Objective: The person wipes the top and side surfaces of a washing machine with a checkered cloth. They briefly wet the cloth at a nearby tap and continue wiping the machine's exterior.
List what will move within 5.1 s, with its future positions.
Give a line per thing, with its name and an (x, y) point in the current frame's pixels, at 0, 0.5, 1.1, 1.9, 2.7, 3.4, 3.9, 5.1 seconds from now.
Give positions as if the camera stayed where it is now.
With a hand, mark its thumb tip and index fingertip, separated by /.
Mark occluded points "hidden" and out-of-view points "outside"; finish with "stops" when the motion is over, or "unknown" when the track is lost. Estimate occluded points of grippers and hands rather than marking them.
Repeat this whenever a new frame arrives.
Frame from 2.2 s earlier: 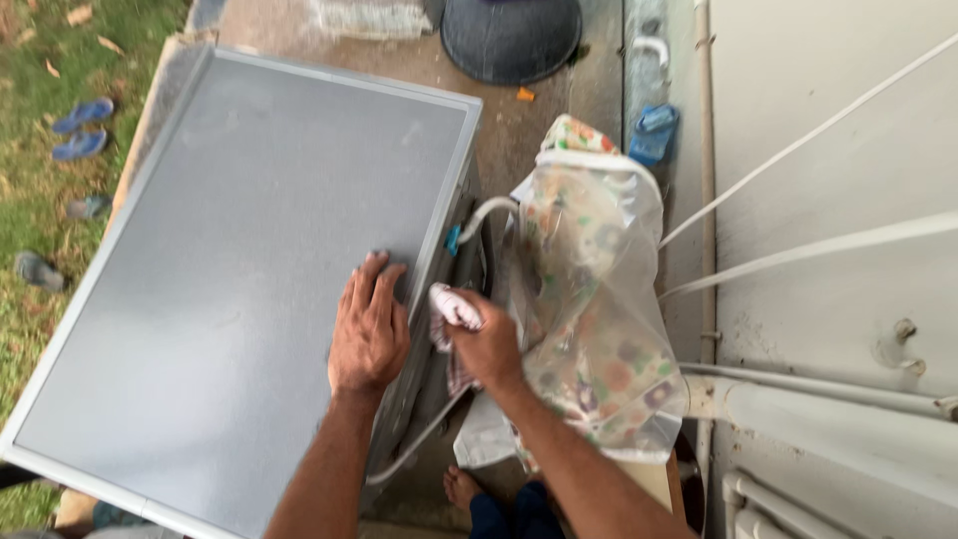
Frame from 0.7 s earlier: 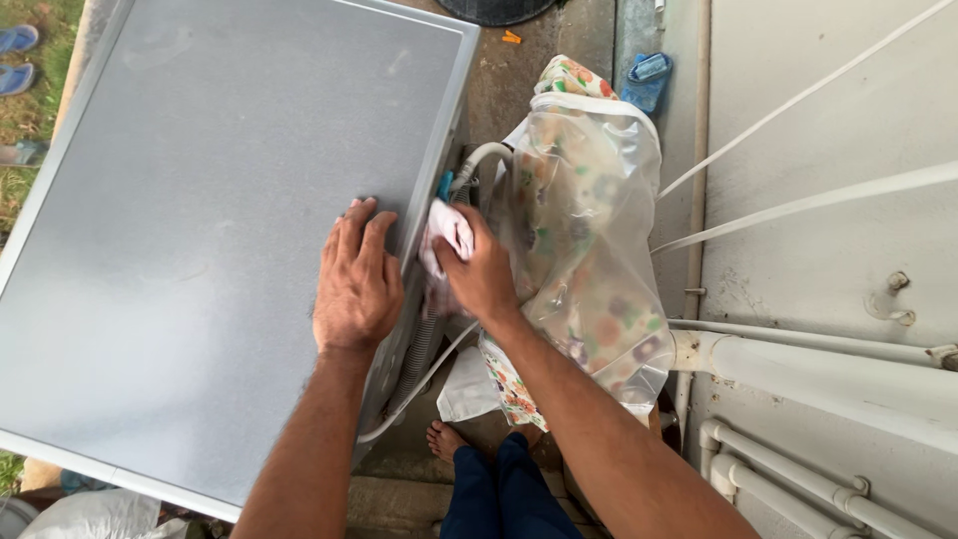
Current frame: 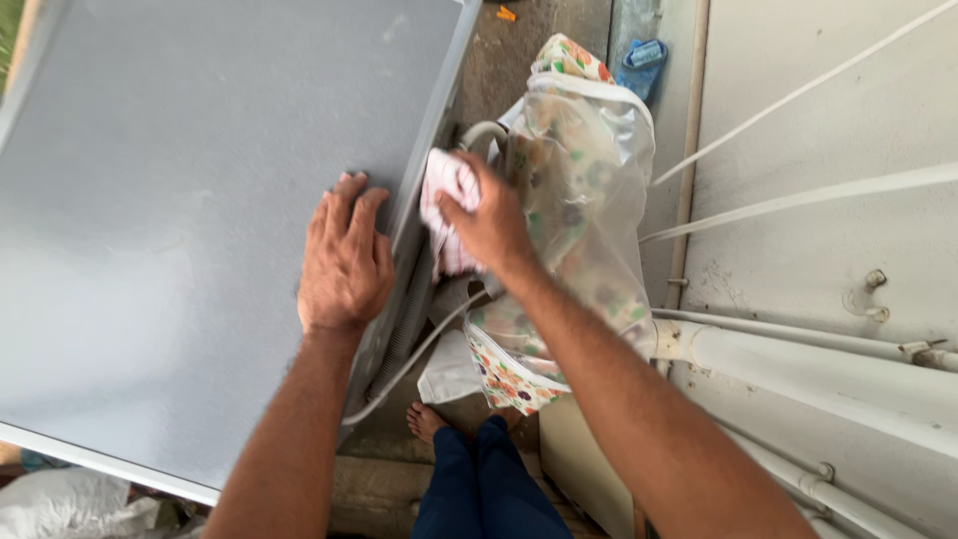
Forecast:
pink and white checkered cloth: (448, 202) (448, 196) (480, 188) (501, 258) (434, 250) (443, 199) (458, 164) (402, 132)
right hand: (439, 192)/(452, 156) (440, 188)/(449, 153) (470, 187)/(480, 153) (499, 254)/(508, 232) (424, 242)/(437, 220) (423, 207)/(450, 162) (443, 168)/(465, 130) (392, 166)/(396, 114)

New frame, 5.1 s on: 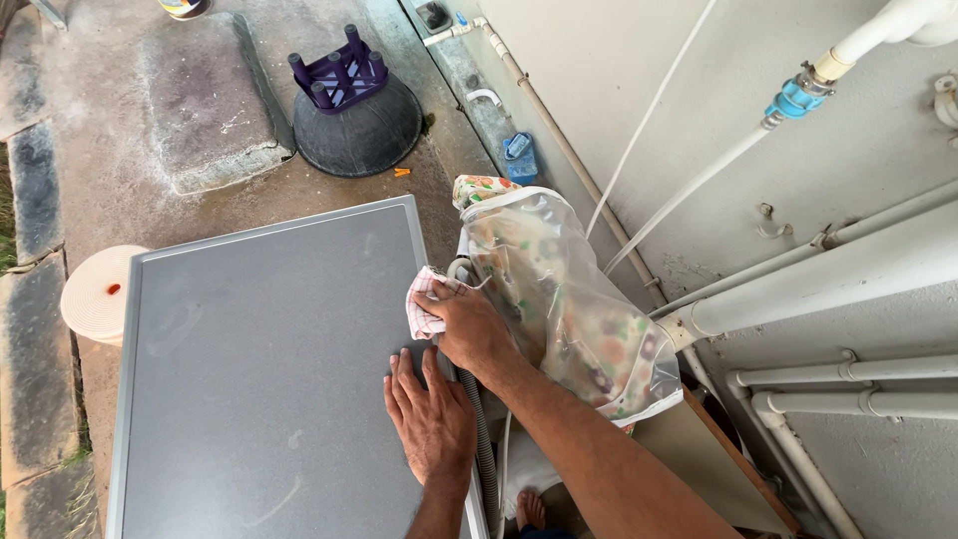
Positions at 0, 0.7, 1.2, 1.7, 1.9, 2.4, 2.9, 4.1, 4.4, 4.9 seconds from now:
pink and white checkered cloth: (427, 302) (425, 291) (443, 319) (424, 285) (418, 257) (428, 293) (472, 347) (473, 331) (477, 341) (470, 298)
left hand: (446, 382)/(426, 349) (449, 381)/(431, 347) (399, 352)/(392, 321) (401, 315)/(394, 283) (401, 313)/(395, 283) (402, 315)/(394, 283) (401, 313)/(394, 282) (455, 269)/(454, 277) stops
right hand: (433, 328)/(416, 294) (441, 313)/(416, 284) (459, 339)/(439, 313) (426, 318)/(419, 266) (419, 288)/(417, 238) (432, 322)/(425, 272) (465, 350)/(466, 340) (482, 356)/(475, 321) (479, 358)/(478, 329) (469, 317)/(472, 281)

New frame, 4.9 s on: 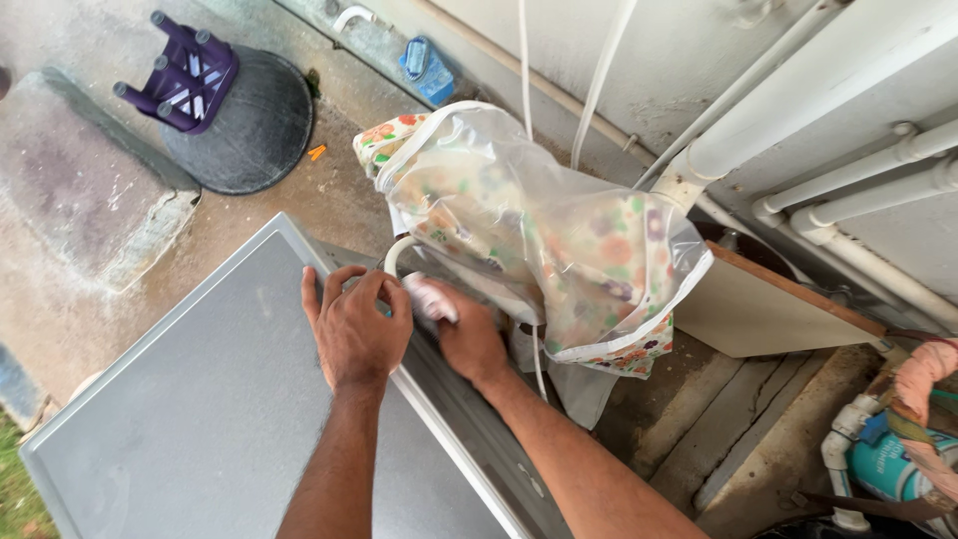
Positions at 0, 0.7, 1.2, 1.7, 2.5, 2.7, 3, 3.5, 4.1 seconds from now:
pink and white checkered cloth: (430, 298) (493, 326) (490, 347) (464, 356) (413, 307) (444, 296) (461, 340) (442, 357) (487, 391)
left hand: (392, 284)/(395, 295) (390, 284)/(392, 293) (390, 283)/(394, 295) (391, 286)/(395, 294) (371, 289)/(370, 250) (371, 290)/(372, 253) stops
right hand: (439, 320)/(421, 276) (506, 332)/(487, 299) (504, 362)/(476, 339) (482, 371)/(455, 356) (430, 333)/(398, 286) (453, 328)/(434, 278) (473, 366)/(446, 330) (468, 381)/(428, 350) (487, 382)/(466, 369)

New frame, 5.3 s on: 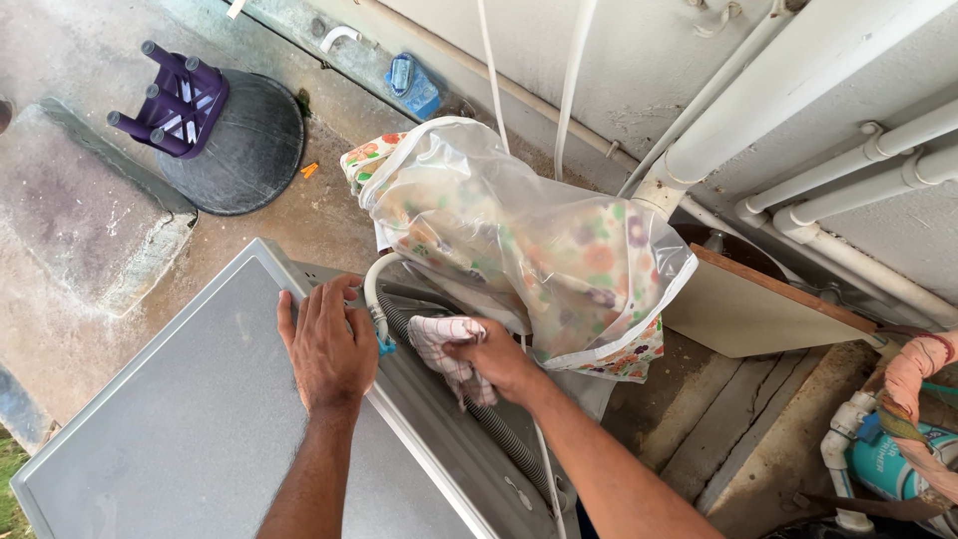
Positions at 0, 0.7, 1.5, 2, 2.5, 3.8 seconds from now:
pink and white checkered cloth: (448, 352) (493, 327) (487, 433) (507, 438) (348, 470) (282, 511)
left hand: (347, 306)/(356, 287) (347, 309)/(358, 290) (354, 306)/(362, 294) (252, 351)/(259, 318) (215, 528)/(158, 474) outside
right hand: (445, 350)/(440, 337) (490, 326)/(483, 314) (487, 430)/(466, 414) (514, 428)/(500, 399) (351, 467)/(356, 437) (280, 496)/(279, 478)

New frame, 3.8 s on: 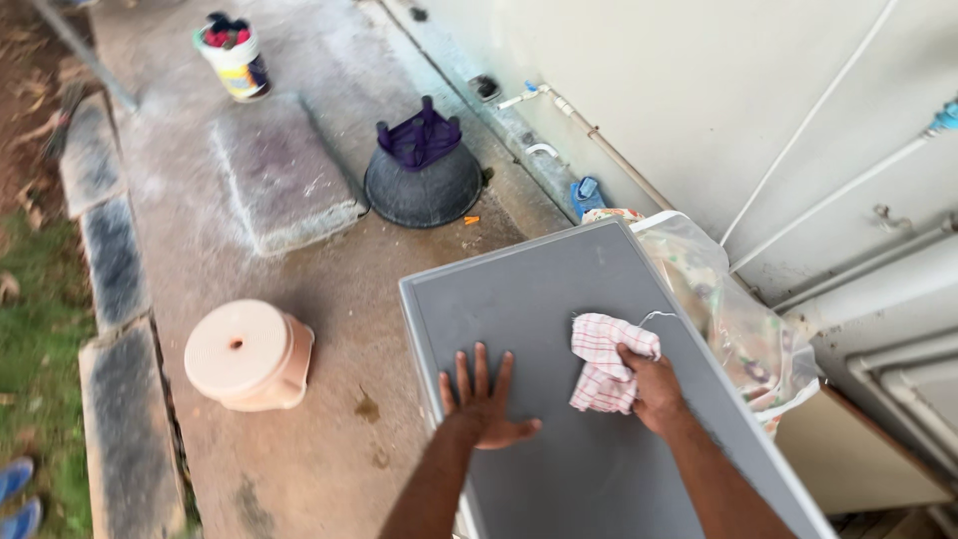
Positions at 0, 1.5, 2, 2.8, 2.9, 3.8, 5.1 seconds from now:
pink and white checkered cloth: (608, 359) (437, 172) (456, 142) (507, 149) (504, 150) (495, 145) (500, 141)
left hand: (538, 430)/(506, 355) (421, 172)/(429, 186) (452, 138)/(447, 146) (527, 111)/(532, 96) (541, 112)/(550, 97) (501, 136)/(494, 145) (543, 113)/(552, 114)
right hand: (621, 345)/(612, 339) (446, 154)/(441, 160) (460, 119)/(460, 126) (513, 145)/(513, 149) (511, 145)/(511, 149) (512, 139)/(501, 136) (516, 141)/(507, 139)

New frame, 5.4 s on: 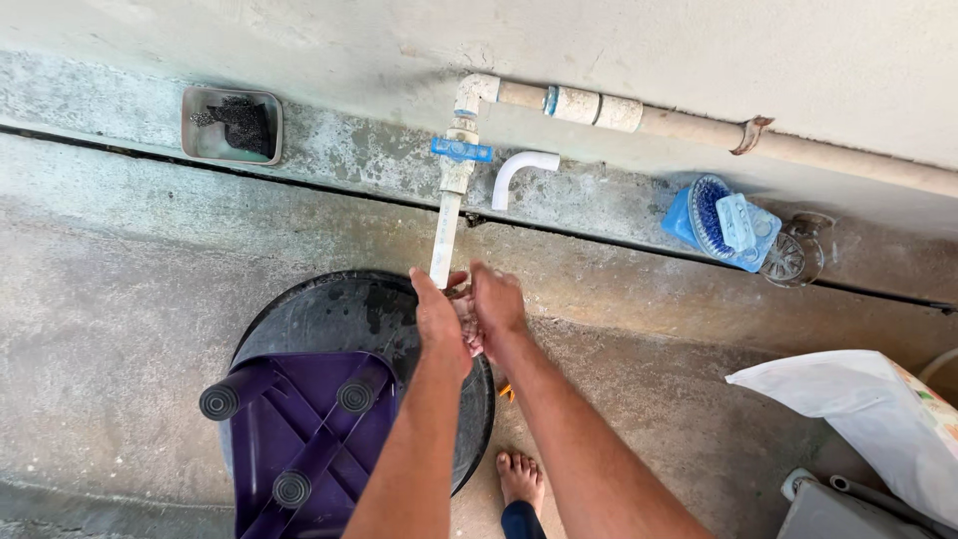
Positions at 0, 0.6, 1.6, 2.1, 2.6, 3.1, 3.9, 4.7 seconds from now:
pink and white checkered cloth: (465, 319) (529, 323) hidden hidden hidden hidden hidden hidden
left hand: (416, 273)/(467, 277) (548, 347)/(550, 336) (579, 344)/(581, 326) (596, 341)/(576, 338) (736, 356)/(691, 355) unknown
right hand: (474, 264)/(454, 285) (549, 376)/(523, 288) (594, 308)/(570, 258) (621, 352)/(630, 343) (737, 470)/(711, 426) unknown

